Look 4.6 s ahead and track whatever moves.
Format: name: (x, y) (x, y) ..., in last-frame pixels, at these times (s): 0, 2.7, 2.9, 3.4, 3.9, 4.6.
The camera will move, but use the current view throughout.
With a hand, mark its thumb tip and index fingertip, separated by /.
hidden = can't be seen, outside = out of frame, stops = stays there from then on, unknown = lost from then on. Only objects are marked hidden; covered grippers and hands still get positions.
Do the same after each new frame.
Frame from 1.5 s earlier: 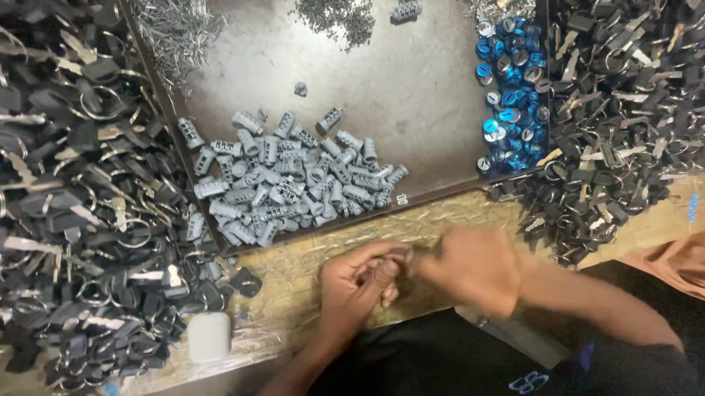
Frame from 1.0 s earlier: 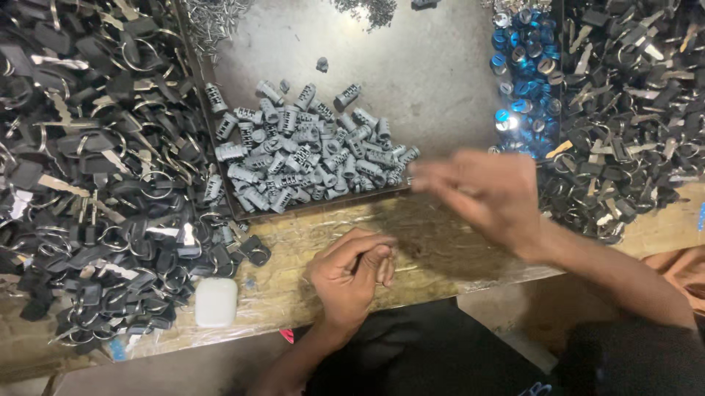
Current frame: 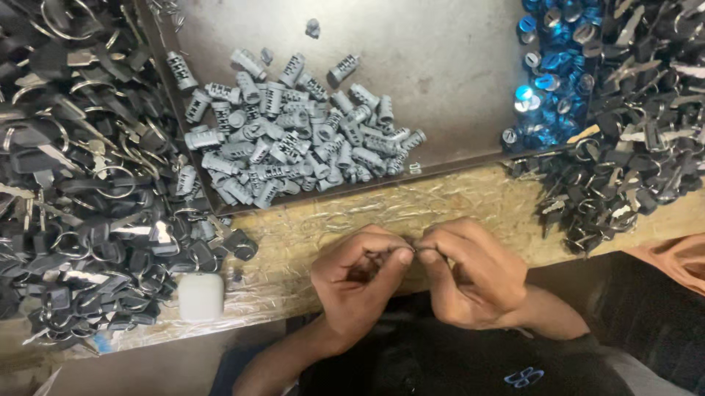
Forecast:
left hand: (406, 249)/(403, 250) (382, 225)/(384, 230) (396, 231)/(403, 235) (401, 243)/(412, 244) (384, 246)/(394, 243) (401, 245)/(404, 246)

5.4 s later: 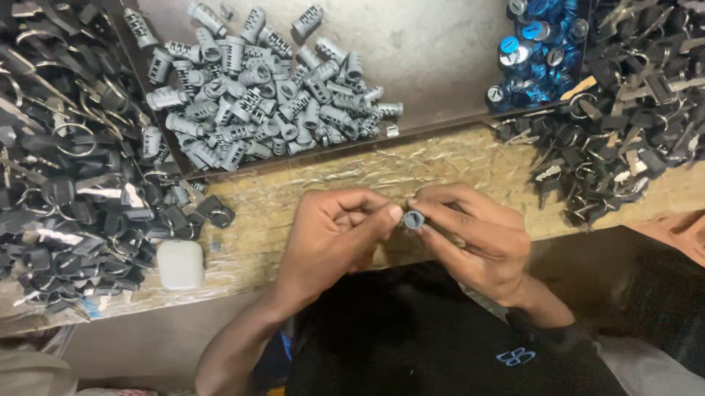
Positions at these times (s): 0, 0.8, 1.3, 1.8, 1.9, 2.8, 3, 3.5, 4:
grey lock cylinder: (413, 220) (405, 243) (374, 214) (366, 203) (364, 201) hidden hidden hidden hidden
blue metal lock cap: hidden hidden hidden (449, 29) (443, 51) (420, 250) (386, 221) (391, 212) (375, 219)
pair of black-headed keys on a ring: hidden hidden hidden hidden hidden hidden hidden (592, 173) (415, 220)
left hand: (395, 213)/(402, 223) (392, 245)/(380, 229) (367, 217)/(371, 212) (364, 214)/(367, 203) (359, 211)/(362, 200) (410, 239)/(415, 234) (367, 225)/(371, 217) (367, 223)/(377, 212) (371, 216)/(377, 207)
right hand: (425, 222)/(422, 199) (384, 247)/(390, 224) (485, 74)/(494, 69) (458, 66)/(461, 39) (452, 88)/(449, 57) (409, 264)/(413, 248) (528, 165)/(557, 132) (626, 196)/(621, 190) (406, 227)/(418, 222)

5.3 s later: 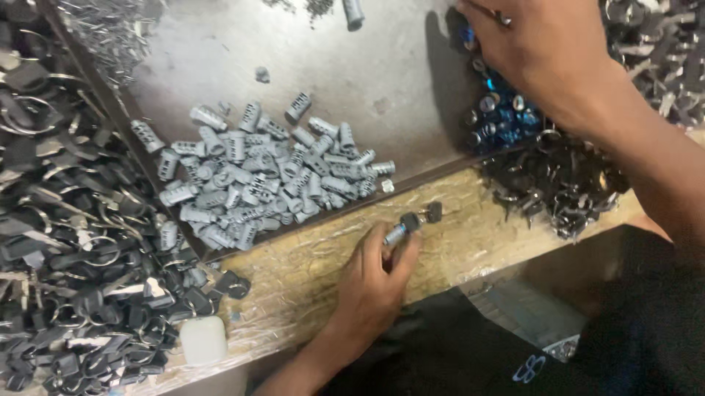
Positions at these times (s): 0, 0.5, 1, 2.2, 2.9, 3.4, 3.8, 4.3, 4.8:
tiny metal lock shutter: hidden hidden hidden hidden hidden (423, 250) (408, 241) hidden hidden
left hand: (399, 256)/(412, 229) (389, 246)/(385, 237) (364, 221)/(364, 212) (396, 252)/(391, 250) (371, 230)/(373, 230) (408, 254)/(414, 254) (404, 249)/(401, 250) (386, 240)/(385, 237) (397, 243)/(396, 240)
right hand: (495, 35)/(489, 26) (443, 8)/outside unknown

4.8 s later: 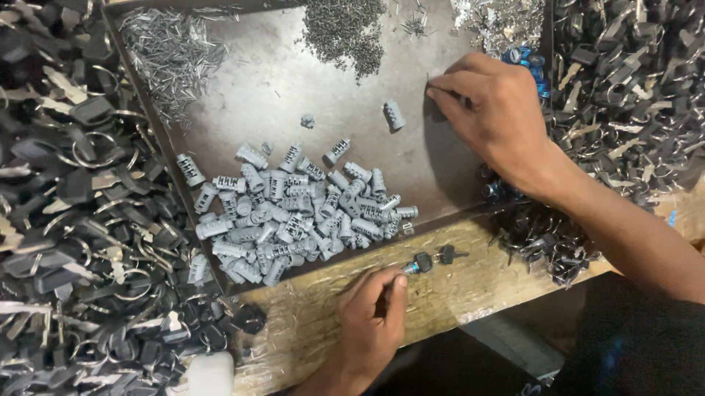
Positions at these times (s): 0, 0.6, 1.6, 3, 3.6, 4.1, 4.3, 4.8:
tiny metal lock shutter: hidden hidden hidden (396, 284) (391, 260) (398, 264) hidden hidden
left hand: (402, 279)/(401, 275) (380, 249)/(382, 249) (380, 257)/(379, 256) (383, 280)/(390, 272) (391, 269)/(398, 265) (400, 276)/(408, 272) (396, 277)/(406, 270) (383, 274)/(387, 271)
right hand: (437, 94)/(437, 84) (408, 48)/(413, 42) (451, 89)/(418, 79) (411, 295)/(418, 295) (411, 285)/(399, 259) (419, 298)/(406, 264) (409, 292)/(396, 266) (411, 178)/(405, 169)

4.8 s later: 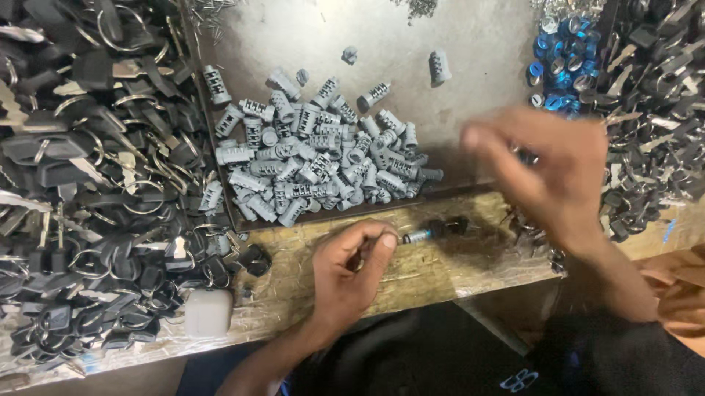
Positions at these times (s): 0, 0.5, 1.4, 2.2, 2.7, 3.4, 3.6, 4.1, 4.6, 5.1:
grey lock cylinder: (439, 67) (466, 225) (427, 272) (392, 261) (412, 262) (409, 252) (400, 247) (437, 289) (412, 312) hidden
blue metal lock cap: hidden hidden hidden hidden (502, 121) (502, 121) (496, 123) (474, 293) (433, 306) (414, 267)
left hand: (390, 242)/(393, 240) (395, 245)/(408, 259) (410, 264)/(403, 267) (381, 255)/(383, 250) (404, 265)/(406, 259) (401, 258)/(401, 253) (393, 248)/(392, 241) (425, 282)/(424, 280) (407, 294)/(405, 279) (387, 262)/(384, 251)
right hand: (444, 142)/(438, 132) (464, 213)/(468, 196) (428, 271)/(432, 260) (504, 150)/(512, 144) (513, 134)/(522, 124) (522, 140)/(530, 124) (472, 128)/(480, 106) (443, 276)/(451, 271) (407, 313)/(421, 287) (450, 243)/(455, 211)

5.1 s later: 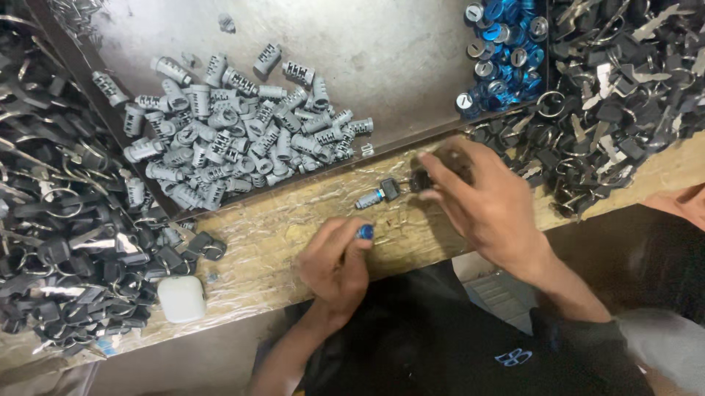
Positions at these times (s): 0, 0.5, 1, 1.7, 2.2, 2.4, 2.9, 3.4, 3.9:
grey lock cylinder: (368, 199) (429, 160) (379, 212) hidden hidden hidden hidden hidden hidden
blue metal lock cap: (380, 195) (421, 168) (382, 215) hidden hidden hidden hidden hidden hidden
blue metal lock cap: (365, 232) (353, 240) (359, 267) hidden hidden hidden hidden hidden hidden
pair of black-headed keys on a ring: (405, 185) (405, 199) (385, 234) hidden hidden hidden hidden hidden hidden
left hand: (365, 232)/(363, 221) (361, 236)/(364, 222) (361, 238)/(363, 228) (371, 218)/(370, 227) (382, 224)/(382, 197) (361, 229)/(368, 216) (344, 210)/(344, 205) (348, 218)/(353, 222) (338, 207)/(340, 205)
right hand: (429, 200)/(422, 164) (408, 215)/(419, 203) (387, 226)/(401, 232) outside (388, 213)/(387, 198) (382, 240)/(367, 226) outside outside outside

